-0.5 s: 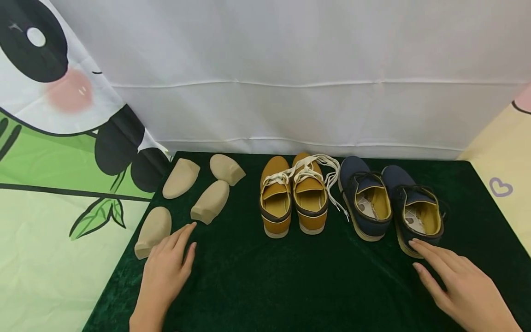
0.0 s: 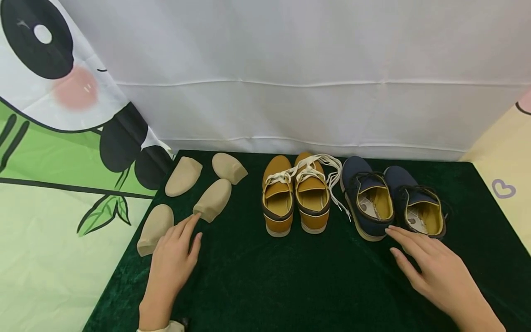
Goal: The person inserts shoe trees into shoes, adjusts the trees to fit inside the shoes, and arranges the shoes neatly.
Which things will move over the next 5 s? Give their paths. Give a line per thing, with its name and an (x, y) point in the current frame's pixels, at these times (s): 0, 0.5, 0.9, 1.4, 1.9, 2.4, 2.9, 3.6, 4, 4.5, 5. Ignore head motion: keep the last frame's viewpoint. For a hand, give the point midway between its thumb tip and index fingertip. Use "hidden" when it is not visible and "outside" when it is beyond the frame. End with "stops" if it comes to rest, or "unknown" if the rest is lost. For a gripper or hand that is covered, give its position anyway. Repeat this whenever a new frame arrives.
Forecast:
beige shoe tree: (213, 200) (213, 200) (213, 200) (213, 200) (213, 200) (213, 200) (217, 194) (217, 194) (218, 194) (226, 190) (232, 184)
left hand: (194, 224) (200, 212) (204, 204) (208, 202) (209, 205) (208, 205) (207, 205) (207, 204) (206, 202) (210, 197) (218, 193)
right hand: (378, 241) (360, 235) (345, 229) (326, 219) (304, 213) (288, 204) (281, 196) (270, 191) (273, 190) stops

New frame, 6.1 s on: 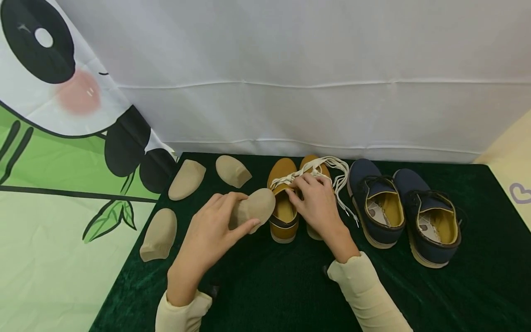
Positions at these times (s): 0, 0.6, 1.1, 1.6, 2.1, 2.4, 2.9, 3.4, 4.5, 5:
beige shoe tree: (255, 209) (261, 212) (268, 216) (275, 217) (283, 213) (286, 211) (287, 209) (283, 210) stops
left hand: (246, 209) (253, 210) (260, 215) (270, 217) (281, 211) (283, 209) (284, 205) (276, 204) stops
right hand: (282, 190) (282, 191) (282, 191) (281, 191) (281, 190) (282, 190) (284, 190) (283, 195) (279, 203) (278, 202)

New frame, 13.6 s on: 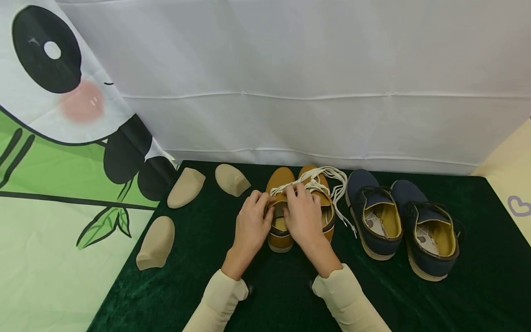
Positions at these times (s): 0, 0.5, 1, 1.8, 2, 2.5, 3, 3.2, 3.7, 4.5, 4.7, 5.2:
left hand: (268, 203) (267, 197) (268, 198) (266, 197) (265, 197) (265, 197) (260, 199) (244, 203) (204, 215) (154, 236) (155, 239) (154, 245)

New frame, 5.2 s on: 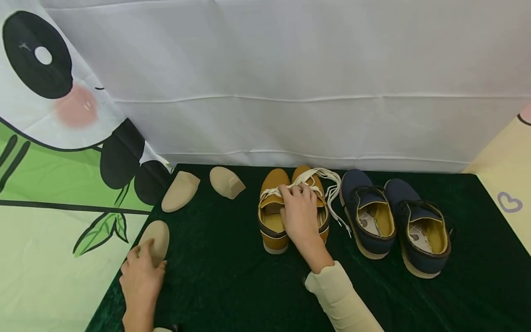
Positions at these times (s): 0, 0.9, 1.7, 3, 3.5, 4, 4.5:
beige shoe tree: (154, 241) (162, 242) (191, 225) (273, 209) (290, 221) (301, 229) (308, 231)
left hand: (151, 249) (155, 249) (184, 228) (269, 209) (287, 222) (298, 231) (305, 233)
right hand: (272, 196) (274, 196) (280, 200) (300, 202) (301, 198) (303, 196) (308, 198)

